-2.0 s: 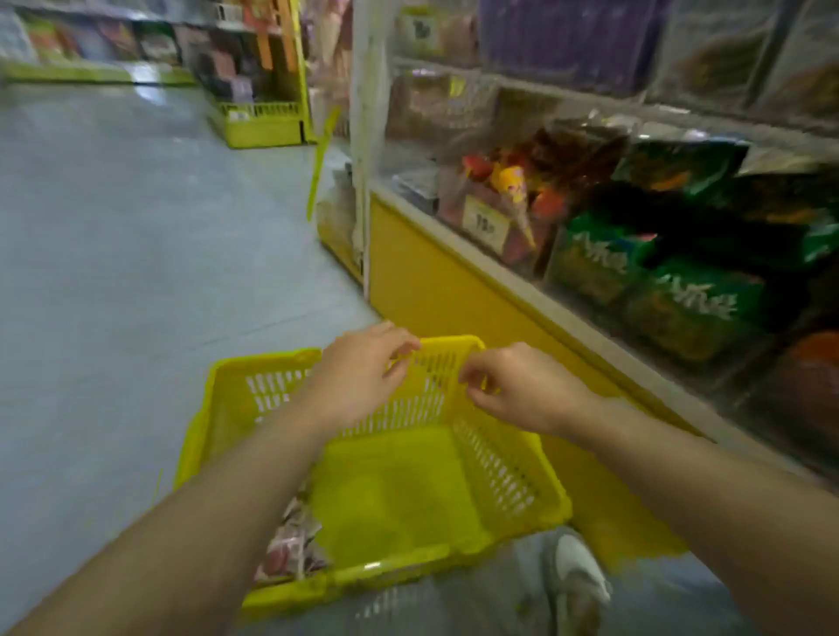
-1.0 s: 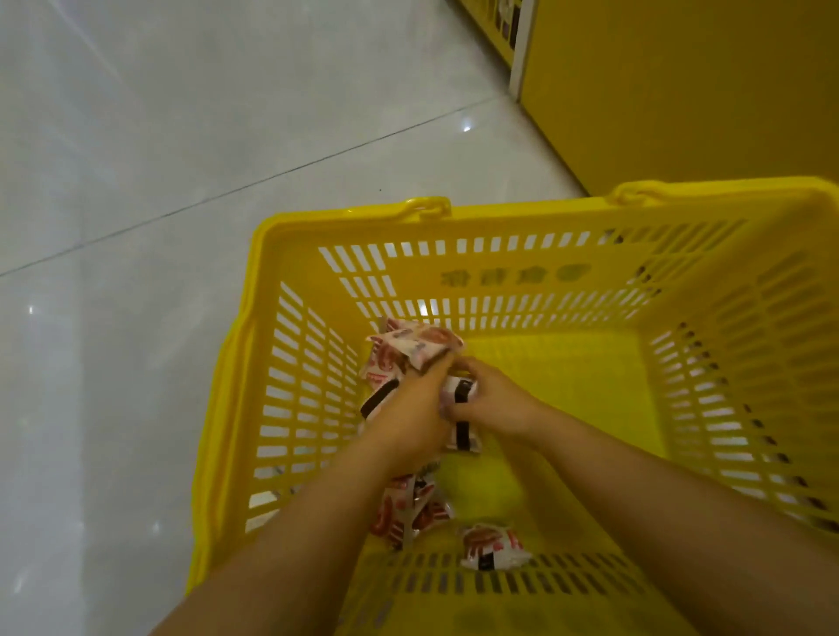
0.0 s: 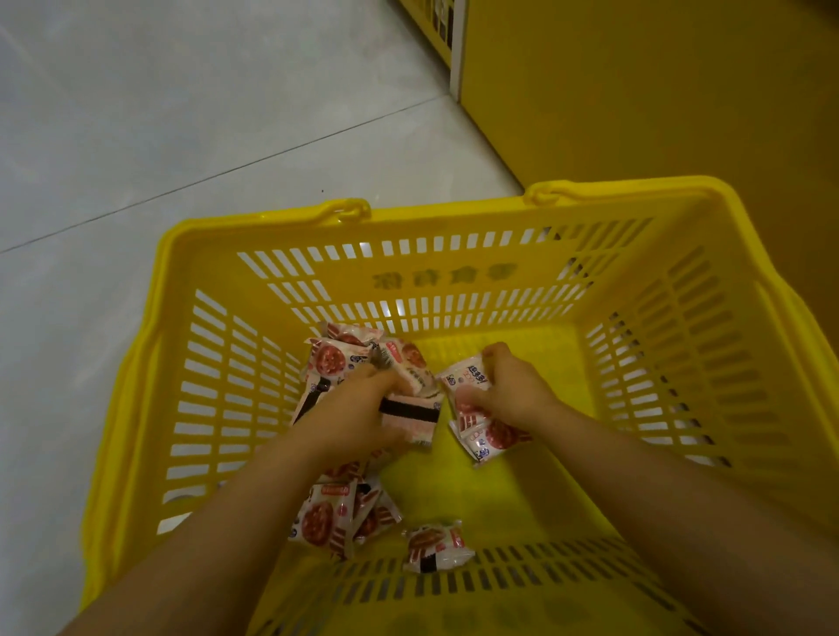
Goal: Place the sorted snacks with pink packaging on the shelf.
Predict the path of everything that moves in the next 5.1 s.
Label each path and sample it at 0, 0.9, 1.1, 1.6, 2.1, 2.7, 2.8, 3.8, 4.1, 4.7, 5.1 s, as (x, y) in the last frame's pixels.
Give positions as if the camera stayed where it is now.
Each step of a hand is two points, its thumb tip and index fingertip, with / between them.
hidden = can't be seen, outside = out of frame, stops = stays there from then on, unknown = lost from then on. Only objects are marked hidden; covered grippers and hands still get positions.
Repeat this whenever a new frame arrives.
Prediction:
bunch of pink snack packets: (480, 413) (507, 444) (448, 402) (401, 413) (384, 441) (507, 400) (522, 400) (479, 380) (499, 382) (511, 383) (526, 377)
bunch of pink snack packets: (338, 357) (352, 354) (354, 354) (343, 360) (369, 365) (388, 381) (390, 365) (431, 409) (428, 384) (429, 437) (421, 383)
left hand: (411, 427)/(414, 395) (366, 371)/(375, 346) (343, 371)/(339, 322) (357, 388)/(314, 331) (360, 404)/(354, 354) (399, 396)/(401, 366) (393, 374)/(391, 346) (435, 457)/(435, 406) (440, 404)/(422, 388) (442, 455)/(429, 409) (432, 398)/(427, 355)
right hand: (457, 392)/(483, 352) (505, 456)/(516, 432) (436, 413)/(439, 383) (392, 425)/(405, 395) (374, 457)/(380, 409) (504, 417)/(510, 396) (516, 417)/(530, 390) (470, 402)/(472, 377) (488, 391)/(490, 370) (504, 387)/(496, 369) (515, 386)/(508, 364)

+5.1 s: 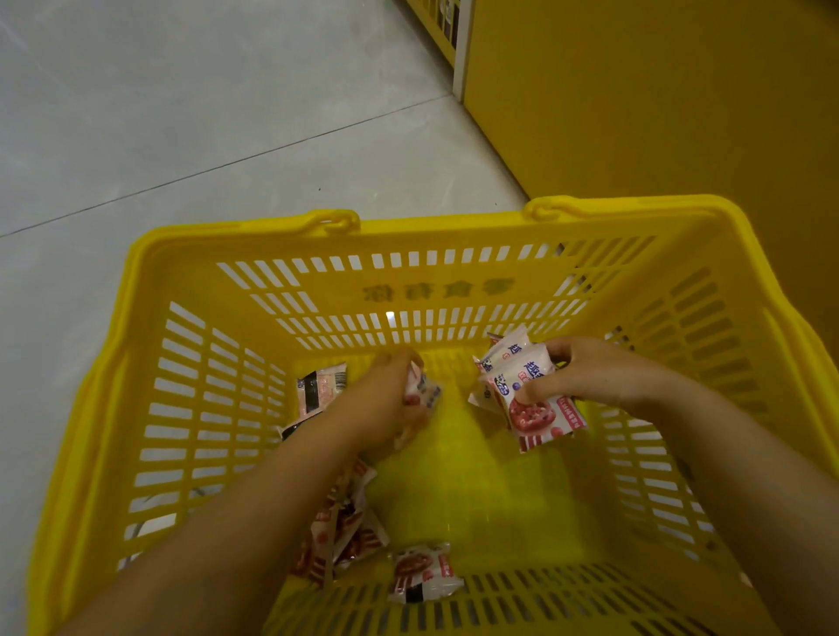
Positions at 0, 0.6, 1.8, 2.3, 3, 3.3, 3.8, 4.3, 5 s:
bunch of pink snack packets: (527, 391) (513, 394) (508, 397) (524, 384) (566, 371) hidden hidden hidden hidden
bunch of pink snack packets: (418, 396) (435, 375) (459, 431) (447, 378) (484, 364) hidden hidden hidden hidden
left hand: (428, 408)/(424, 363) (455, 401)/(427, 352) (446, 450)/(455, 390) (447, 392)/(437, 343) (511, 365)/(467, 289) unknown
right hand: (515, 398)/(508, 375) (513, 409)/(504, 383) (500, 413)/(510, 379) (507, 400)/(518, 346) (546, 379)/(560, 288) unknown

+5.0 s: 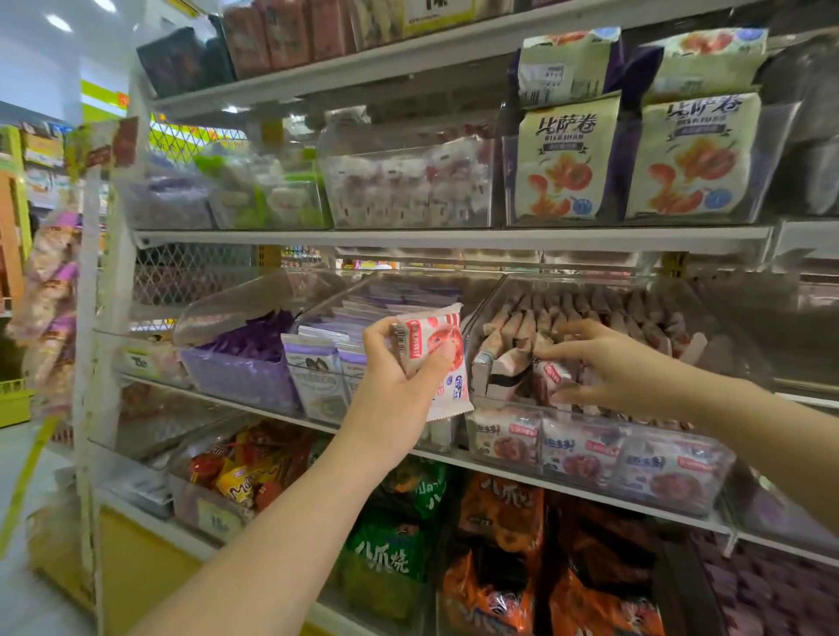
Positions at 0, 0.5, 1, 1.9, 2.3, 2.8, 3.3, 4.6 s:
bunch of pink snack packets: (434, 359) (473, 340) (633, 305) (565, 376) (567, 376) hidden hidden hidden
left hand: (446, 342)/(417, 326) (486, 323)/(456, 298) (615, 262)/(619, 315) (562, 388)/(565, 346) (559, 383)/(561, 340) (294, 524)/(310, 508) outside outside
right hand: (547, 401)/(527, 354) (551, 355)/(541, 313) (635, 305)/(627, 248) (576, 395)/(564, 344) (588, 390)/(576, 324) (335, 556)/(329, 531) outside outside

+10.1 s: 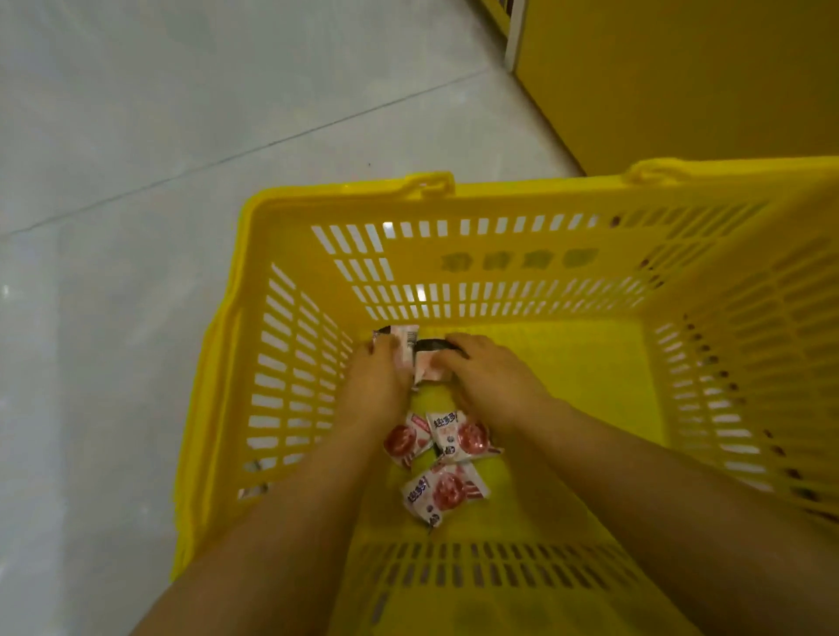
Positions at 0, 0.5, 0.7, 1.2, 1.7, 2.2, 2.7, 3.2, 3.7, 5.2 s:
pair of pink snack packets: (401, 351) (463, 372) (461, 380) (487, 349) (476, 380) (427, 391) (423, 375) (461, 372) (463, 360) hidden
bunch of pink snack packets: (443, 459) (443, 459) (443, 459) (443, 459) (443, 459) (489, 451) (440, 512) (525, 435) (514, 453) hidden
left hand: (407, 359)/(393, 334) (477, 386)/(465, 357) (461, 390)/(449, 338) (467, 342)/(475, 332) (477, 386)/(470, 368) (433, 392)/(417, 385) (428, 375)/(421, 386) (468, 374)/(470, 390) (467, 362)/(472, 374) unknown
right hand: (454, 380)/(436, 352) (541, 345)/(534, 345) (525, 371)/(533, 362) (507, 358)/(493, 335) (474, 350)/(479, 317) (491, 466)/(488, 439) (441, 529)/(429, 478) (528, 456)/(526, 429) (509, 471)/(493, 422) unknown

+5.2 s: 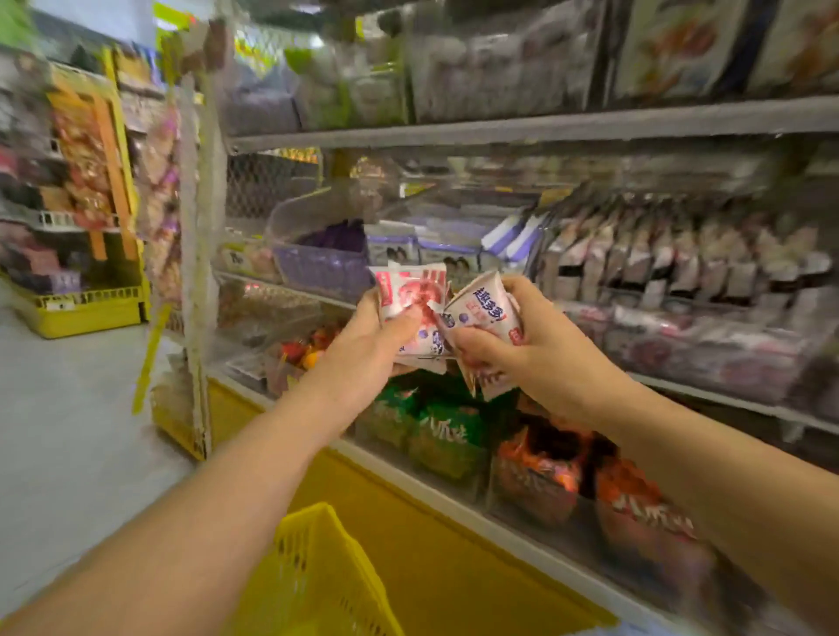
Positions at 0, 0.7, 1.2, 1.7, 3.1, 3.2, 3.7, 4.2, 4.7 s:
pair of pink snack packets: (413, 312) (605, 265) (603, 251) (598, 261) hidden hidden hidden (588, 269) hidden
bunch of pink snack packets: (488, 330) (801, 180) (758, 195) (738, 196) (763, 172) (758, 180) outside outside outside
left hand: (421, 309)/(419, 285) (611, 264)/(610, 224) (604, 249)/(616, 247) (601, 261)/(628, 236) (741, 225)/(760, 140) (733, 240)/(752, 169) (709, 254)/(732, 206) (676, 264)/(715, 224) (697, 283)/(705, 239)
right hand: (455, 331)/(470, 299) (731, 226)/(742, 171) (703, 238)/(697, 189) (689, 243)/(684, 195) (701, 245)/(724, 137) (697, 257)/(720, 142) (786, 190)/(790, 93) (824, 188)/outside (797, 245)/(781, 208)

